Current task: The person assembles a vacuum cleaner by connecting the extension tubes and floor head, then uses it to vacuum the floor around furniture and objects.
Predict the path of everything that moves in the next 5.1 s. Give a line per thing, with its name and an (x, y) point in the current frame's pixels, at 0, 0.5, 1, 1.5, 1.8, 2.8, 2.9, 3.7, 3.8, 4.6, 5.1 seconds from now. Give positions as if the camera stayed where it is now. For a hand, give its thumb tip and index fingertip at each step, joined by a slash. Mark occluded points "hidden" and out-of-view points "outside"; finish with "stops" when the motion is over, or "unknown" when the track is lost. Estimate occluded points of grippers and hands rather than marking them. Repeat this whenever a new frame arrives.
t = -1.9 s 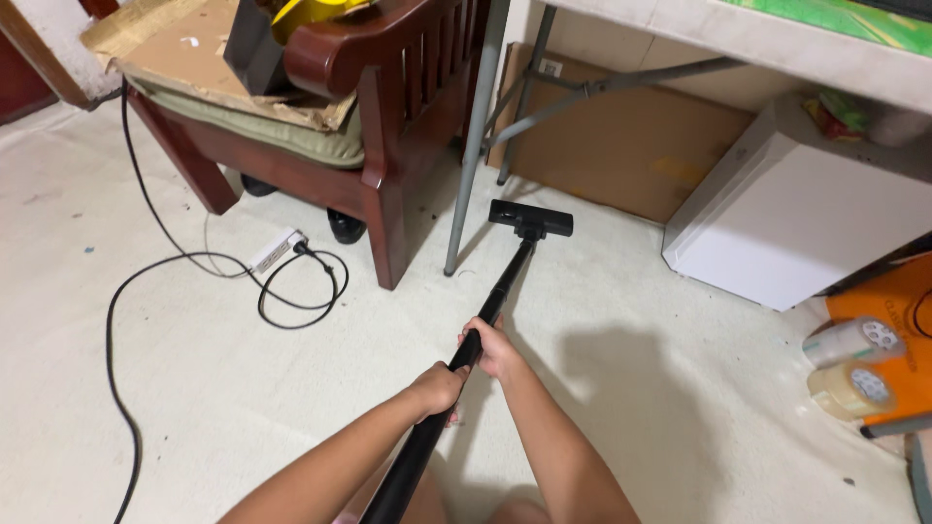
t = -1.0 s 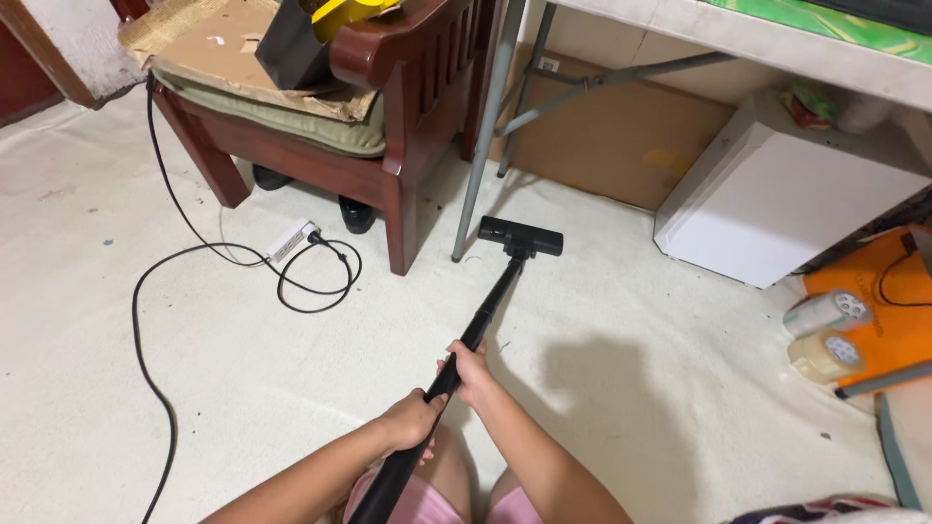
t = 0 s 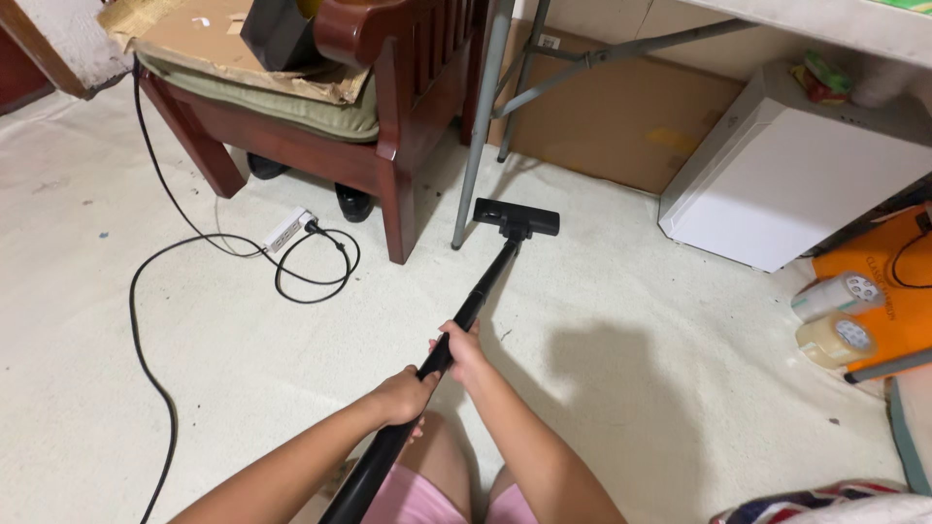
black vacuum wand with floor head: (433, 367) (455, 302) (445, 336) (421, 348) (438, 316) (439, 325) (436, 333) (415, 386) (414, 392) (419, 373) (421, 377)
left hand: (436, 372)/(421, 385) (458, 301)/(448, 318) (449, 338)/(437, 356) (420, 360)/(408, 377) (441, 322)/(427, 338) (440, 335)/(427, 352) (438, 340)/(425, 356) (416, 430)/(405, 401) (413, 438)/(403, 413) (462, 388)/(451, 393) (433, 370)/(431, 355)
right hand: (441, 327)/(462, 314) (459, 273)/(478, 264) (449, 303)/(473, 288) (422, 316)/(442, 299) (438, 285)/(453, 272) (437, 297)/(453, 281) (434, 301)/(449, 289) (435, 335)/(468, 321) (433, 342)/(471, 331) (426, 344)/(464, 322) (460, 380)/(453, 327)

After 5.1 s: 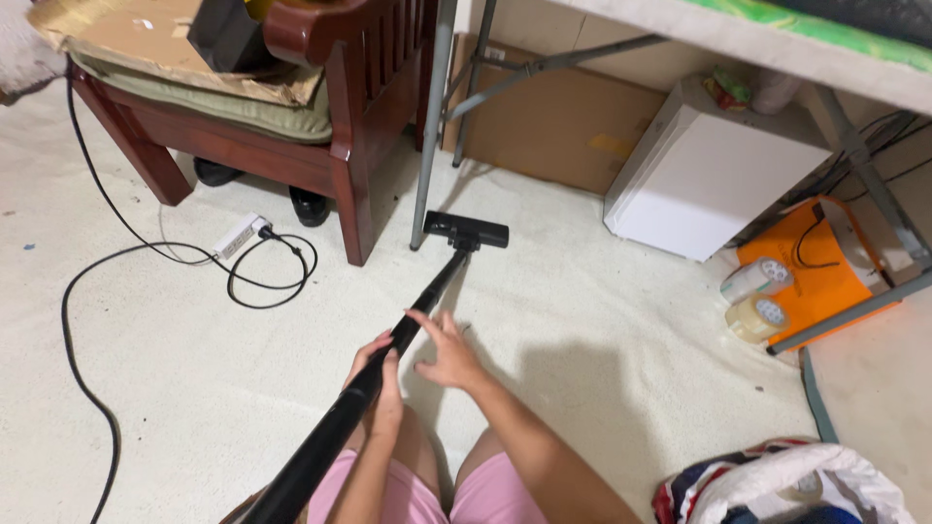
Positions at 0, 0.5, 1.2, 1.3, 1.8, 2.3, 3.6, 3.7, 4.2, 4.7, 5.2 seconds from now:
black vacuum wand with floor head: (382, 364) (386, 351) (425, 275) (425, 282) (403, 273) (399, 306) (456, 276) (442, 287) (408, 339) (435, 321) (463, 293)
left hand: (392, 355)/(390, 341) (387, 356)/(390, 342) (437, 275)/(434, 260) (443, 290)/(425, 261) (413, 260)/(407, 268) (368, 315)/(370, 327) (460, 279)/(459, 285) (445, 286)/(444, 294) (401, 342)/(404, 353) (432, 328)/(432, 338) (467, 302)/(466, 311)
right hand: (420, 367)/(411, 315) (389, 355)/(390, 338) (434, 285)/(429, 259) (448, 293)/(428, 268) (412, 286)/(408, 258) (424, 295)/(418, 273) (453, 277)/(454, 265) (439, 286)/(441, 276) (403, 336)/(413, 325) (427, 319)/(432, 310) (456, 292)/(458, 285)

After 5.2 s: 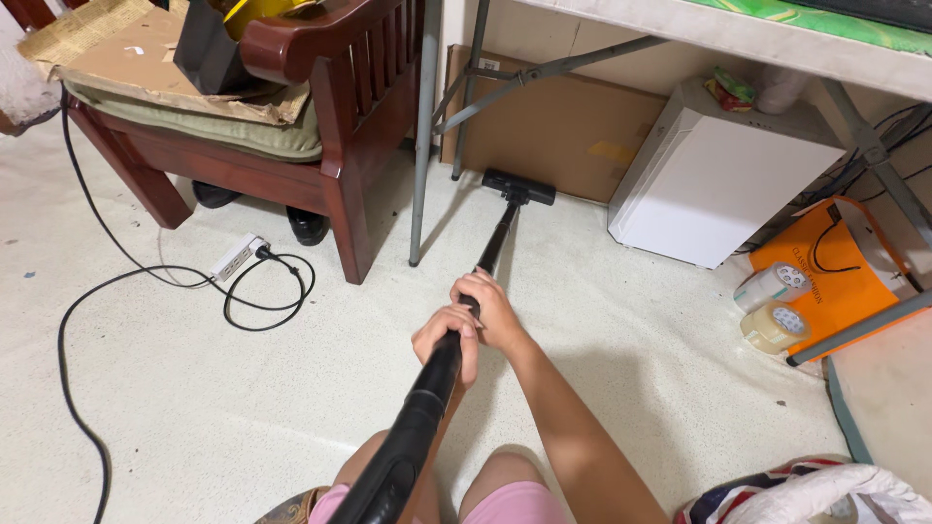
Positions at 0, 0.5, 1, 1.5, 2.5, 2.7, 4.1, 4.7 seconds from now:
black vacuum wand with floor head: (462, 314) (463, 324) (383, 354) (305, 342) (287, 329) (301, 317) (435, 318) (404, 310)
left hand: (464, 325)/(464, 335) (468, 333)/(468, 343) (355, 362)/(363, 377) (204, 346)/(203, 358) (124, 341)/(140, 370) (178, 319)/(190, 345) (401, 336)/(398, 345) (343, 328)/(346, 333)
right hand: (455, 312)/(457, 305) (457, 319)/(460, 310) (374, 359)/(383, 338) (342, 348)/(351, 321) (326, 324)/(333, 319) (340, 309)/(347, 304) (446, 309)/(447, 304) (425, 304)/(426, 299)

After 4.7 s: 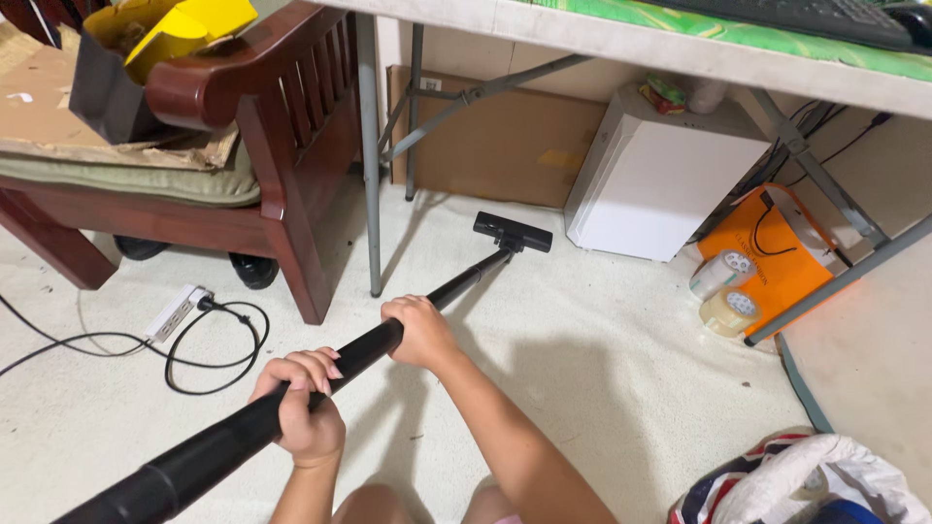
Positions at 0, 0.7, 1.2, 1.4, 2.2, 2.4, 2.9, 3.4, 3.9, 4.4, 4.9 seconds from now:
black vacuum wand with floor head: (370, 346) (436, 310) (398, 370) (368, 381) (430, 349) (419, 345) (433, 360) (493, 389) (486, 349) (482, 350) (531, 386)
left hand: (305, 381)/(309, 385) (408, 328)/(413, 332) (347, 394)/(351, 402) (300, 401)/(304, 408) (399, 346)/(405, 355) (386, 345)/(392, 349) (403, 367)/(409, 371) (463, 404)/(468, 408) (462, 358)/(468, 363) (452, 365)/(459, 365) (520, 381)/(523, 393)
right hand: (392, 334)/(393, 329) (443, 301)/(447, 295) (423, 350)/(422, 342) (412, 362)/(407, 355) (450, 351)/(450, 335) (436, 343)/(440, 330) (446, 359)/(451, 350) (491, 381)/(499, 375) (482, 344)/(496, 339) (483, 342)/(493, 341) (527, 374)/(539, 372)

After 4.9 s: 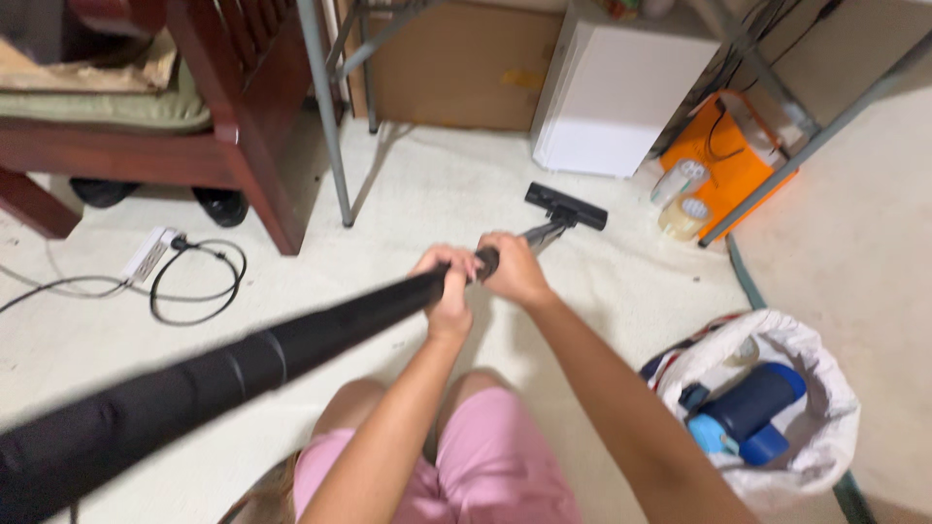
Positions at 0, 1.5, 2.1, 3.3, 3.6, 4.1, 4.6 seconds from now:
black vacuum wand with floor head: (473, 268) (511, 267) (508, 249) (522, 276) (521, 278) (525, 265) (523, 252)
left hand: (458, 257)/(462, 267) (503, 269)/(509, 274) (494, 245)/(500, 249) (508, 283)/(517, 285) (505, 277)/(514, 281) (510, 273)/(518, 276) (507, 255)/(516, 257)
right hand: (473, 264)/(484, 260) (504, 273)/(513, 256) (507, 246)/(515, 243) (513, 277)/(524, 271) (510, 278)/(522, 270) (516, 266)/(525, 258) (517, 254)/(527, 248)

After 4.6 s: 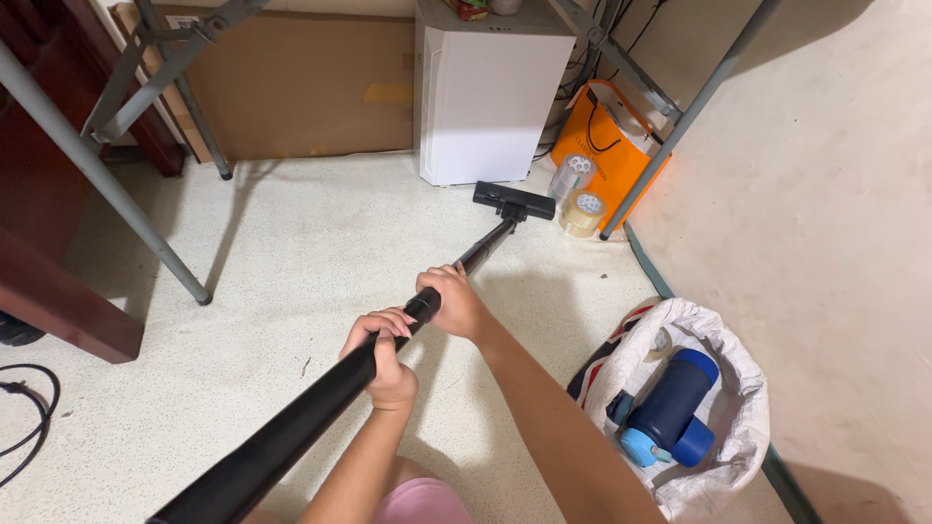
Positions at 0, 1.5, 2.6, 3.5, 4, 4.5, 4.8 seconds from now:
black vacuum wand with floor head: (415, 311) (322, 408) (410, 349) (495, 347) (488, 353) (476, 348) (473, 352)
left hand: (387, 329)/(397, 330) (156, 481)/(177, 490) (310, 348)/(317, 361) (456, 374)/(470, 376) (452, 379)/(462, 384) (430, 367)/(440, 375) (429, 372)/(439, 381)
right hand: (416, 307)/(426, 298) (376, 379)/(387, 370) (452, 343)/(461, 343) (518, 334)/(524, 321) (511, 337)/(521, 321) (508, 333)/(515, 320) (503, 334)/(509, 321)

